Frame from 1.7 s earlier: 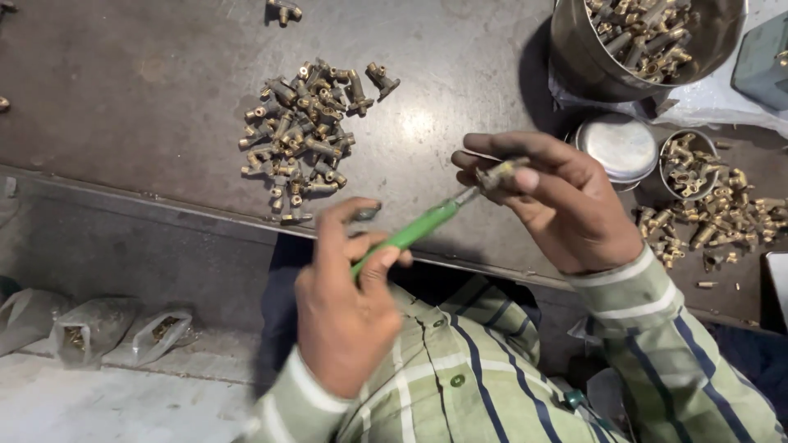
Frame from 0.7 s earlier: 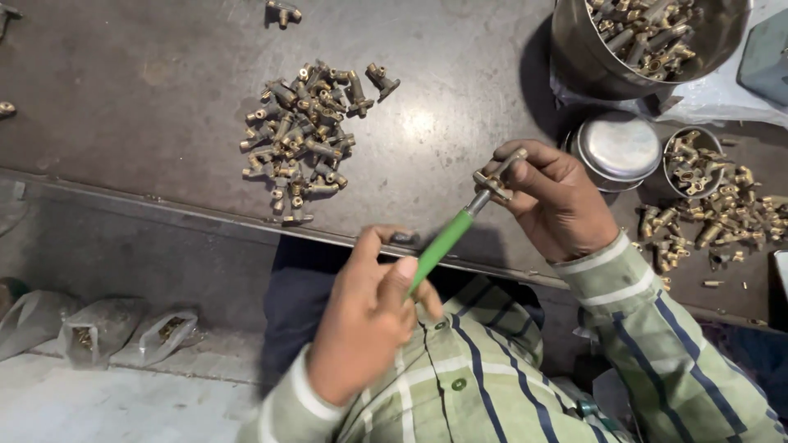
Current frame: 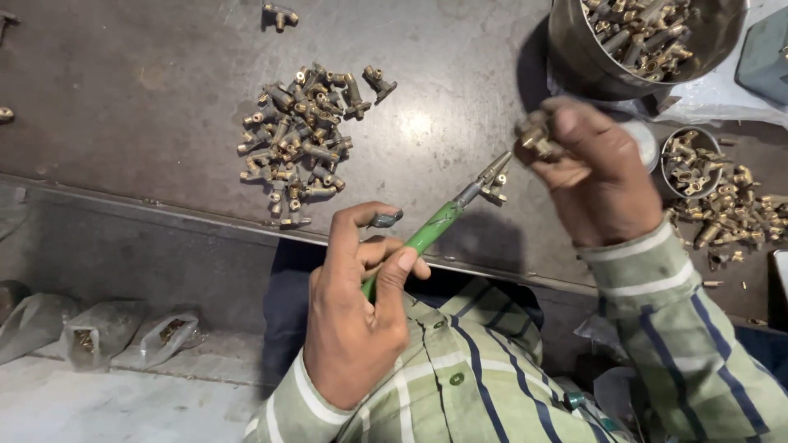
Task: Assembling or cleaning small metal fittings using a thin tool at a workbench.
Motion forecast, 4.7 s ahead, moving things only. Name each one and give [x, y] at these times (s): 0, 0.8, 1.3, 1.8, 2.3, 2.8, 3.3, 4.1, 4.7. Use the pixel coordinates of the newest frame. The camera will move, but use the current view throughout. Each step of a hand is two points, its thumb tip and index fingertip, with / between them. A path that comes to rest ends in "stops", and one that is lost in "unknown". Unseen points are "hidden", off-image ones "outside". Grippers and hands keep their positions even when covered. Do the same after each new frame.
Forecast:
green-handled thin tool: [428, 233] [418, 229] [430, 240] [421, 235] [418, 246] [430, 227] [409, 236] [390, 232] [341, 224]
brass valve fitting: [539, 135] [498, 174] [503, 180] [505, 170] [501, 188] [513, 173] [495, 188] hidden hidden
brass valve fitting: [379, 84] [379, 84] [379, 84] [379, 84] [379, 84] [379, 84] [379, 84] [379, 84] [406, 127]
left hand: [405, 249]/[392, 207] [407, 239]/[379, 215] [418, 250]/[403, 216] [407, 245]/[385, 207] [402, 260]/[384, 228] [396, 253]/[399, 225] [385, 258]/[373, 231] [380, 247]/[352, 210] [334, 239]/[307, 212]
right hand: [564, 121]/[542, 121] [527, 160]/[501, 163] [522, 172]/[505, 165] [510, 172]/[484, 151] [520, 187]/[504, 171] [538, 160]/[517, 137] [516, 188]/[495, 175] [515, 98]/[509, 90] [423, 137]/[424, 135]

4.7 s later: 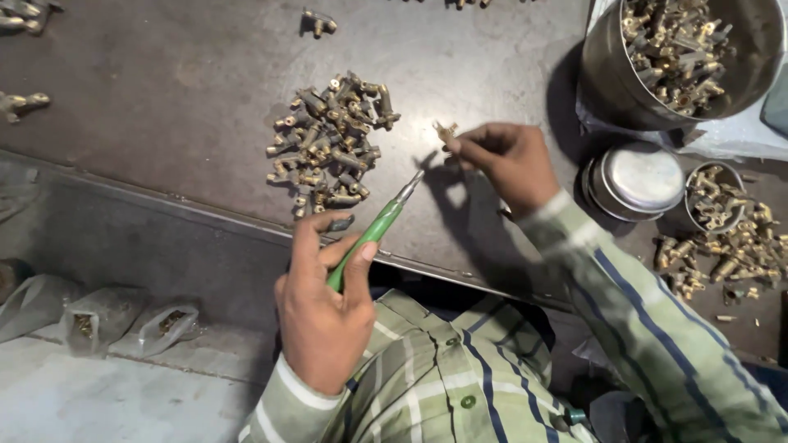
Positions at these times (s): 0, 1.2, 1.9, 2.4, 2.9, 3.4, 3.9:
green-handled thin tool: [376, 230] [363, 312] [456, 260] [561, 305] [593, 318] [571, 300] [439, 243]
brass valve fitting: [448, 139] [404, 273] hidden hidden hidden hidden [564, 199]
left hand: [367, 245]/[342, 215] [352, 324]/[333, 296] [456, 280]/[413, 219] [449, 279]/[460, 204] [473, 279]/[508, 211] [479, 270]/[486, 191] [422, 258]/[396, 214]
right hand: [455, 148]/[454, 147] [449, 267]/[437, 233] [478, 247]/[449, 237] [539, 254]/[510, 225] [566, 252]/[516, 233] [563, 229]/[518, 219] [570, 179]/[541, 164]

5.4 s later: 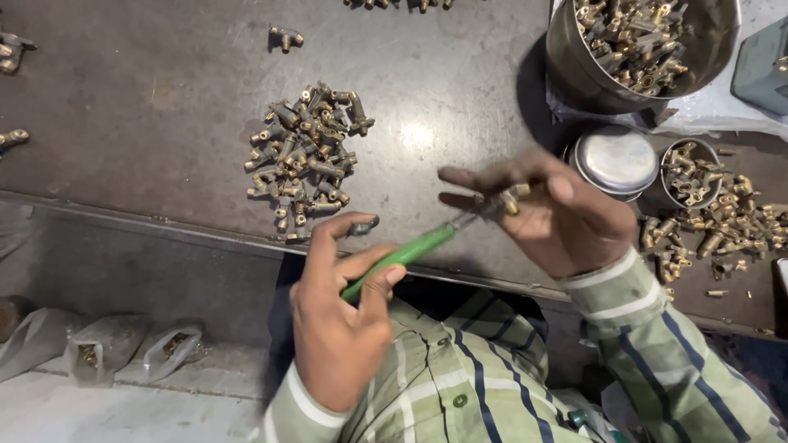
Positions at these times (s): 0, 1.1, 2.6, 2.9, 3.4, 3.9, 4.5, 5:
green-handled thin tool: [408, 252] [431, 257] [428, 252] [424, 262] [396, 251] [316, 258] [405, 242] [359, 280]
brass valve fitting: [502, 202] [530, 159] [493, 207] [500, 209] hidden hidden hidden hidden
brass valve fitting: [358, 114] [358, 114] [358, 114] [358, 114] [358, 114] [356, 126] [446, 192] [376, 233]
left hand: [389, 264]/[363, 216] [411, 270]/[397, 233] [394, 270]/[400, 245] [409, 270]/[386, 223] [384, 264]/[361, 223] [314, 279]/[279, 244] [390, 268]/[391, 221] [345, 301]/[332, 277]
right hand: [556, 187]/[516, 181] [563, 146]/[540, 136] [513, 208]/[495, 195] [512, 215]/[501, 196] [605, 69]/[604, 67] [371, 138]/[374, 126] [458, 209]/[459, 196] [400, 257]/[399, 240]

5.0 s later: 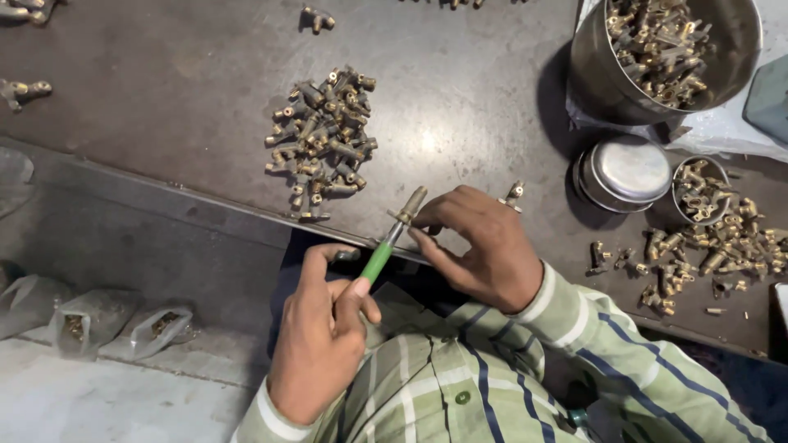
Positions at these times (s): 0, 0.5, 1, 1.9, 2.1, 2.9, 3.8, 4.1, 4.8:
green-handled thin tool: [376, 262] [352, 289] [425, 272] [481, 237] [532, 265] [606, 323] [444, 226] [461, 233] [464, 229]
brass valve fitting: [410, 208] [457, 206] [525, 232] hidden hidden hidden [597, 159] [585, 177] [554, 185]
left hand: [360, 282]/[348, 257] [336, 300]/[331, 277] [412, 266]/[409, 225] [463, 272]/[440, 209] [465, 280]/[448, 201] [455, 266]/[501, 193] [408, 251]/[399, 214] [426, 254]/[426, 210] [422, 247]/[437, 209]
right hand: [421, 241]/[421, 224] [466, 196]/[457, 191] [514, 202]/[486, 190] [508, 194]/[480, 181] [532, 209]/[508, 186] [559, 254]/[520, 220] [598, 152]/[560, 143] [576, 181]/[543, 156] [548, 193]/[530, 183]

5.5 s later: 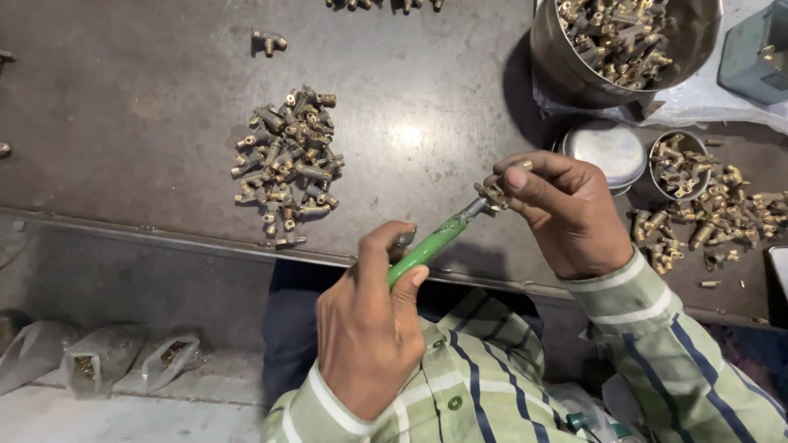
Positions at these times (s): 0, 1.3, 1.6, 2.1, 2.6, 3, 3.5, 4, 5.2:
green-handled thin tool: [430, 247] [415, 258] [412, 249] [399, 257] [406, 255] [422, 256] [434, 259] [406, 256] [423, 272]
brass valve fitting: [500, 188] [506, 194] [496, 195] [488, 199] [483, 210] [487, 197] [540, 146] [470, 208] [489, 223]
left hand: [414, 266]/[401, 225] [397, 266]/[377, 214] [372, 272]/[378, 257] [377, 277]/[361, 239] [356, 276]/[376, 257] [419, 266]/[403, 225] [418, 267]/[414, 227] [411, 255]/[399, 227] [424, 279]/[405, 230]
right hand: [524, 179]/[510, 167] [538, 187]/[504, 175] [553, 165]/[523, 169] [524, 194]/[500, 177] [505, 207]/[491, 195] [505, 194]/[486, 179] [568, 147]/[544, 138] [488, 211]/[473, 187] [507, 226]/[494, 208]

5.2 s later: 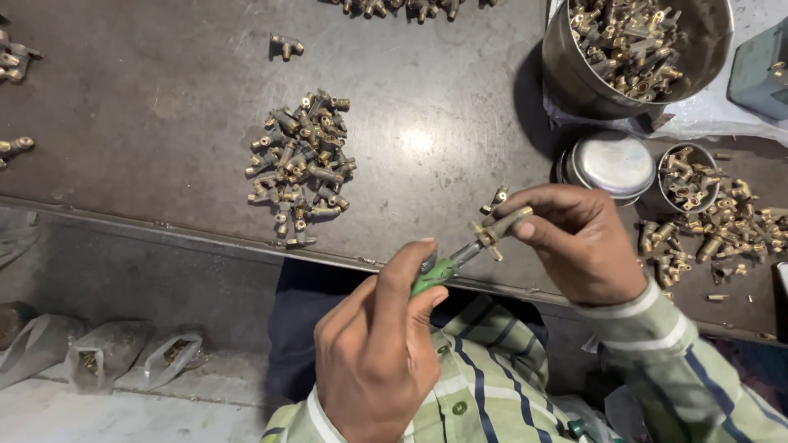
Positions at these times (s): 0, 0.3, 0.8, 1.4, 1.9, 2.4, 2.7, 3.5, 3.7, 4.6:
green-handled thin tool: [432, 277] [414, 258] [418, 230] [268, 243] [253, 137] [300, 152] [226, 197] [369, 332] [381, 351] [395, 355]
brass valve fitting: [499, 230] [460, 243] hidden hidden hidden hidden hidden hidden hidden hidden
brass valve fitting: [287, 46] [287, 46] [287, 46] [287, 46] [287, 46] [287, 46] [277, 56] [443, 280] [437, 300] [446, 295]
pile of brass fittings: [302, 165] [302, 165] [302, 165] [302, 165] [302, 195] [361, 212] [348, 221] stops
left hand: [433, 285]/[416, 235] [406, 267]/[399, 215] [415, 259]/[386, 196] [264, 265]/[217, 227] [258, 147]/[204, 106] [308, 170]/[261, 133] [235, 215]/[178, 185] [367, 354]/[383, 295] [381, 380]/[397, 326] [397, 363]/[381, 333]
right hand: [517, 233]/[503, 215] [546, 200]/[522, 199] [475, 177]/[467, 176] [334, 103]/[312, 81] [299, 135]/[284, 124] [363, 145]/[362, 135] [265, 58]/[252, 32] [444, 291]/[427, 273] [439, 316]/[421, 298] [465, 285]/[454, 269]

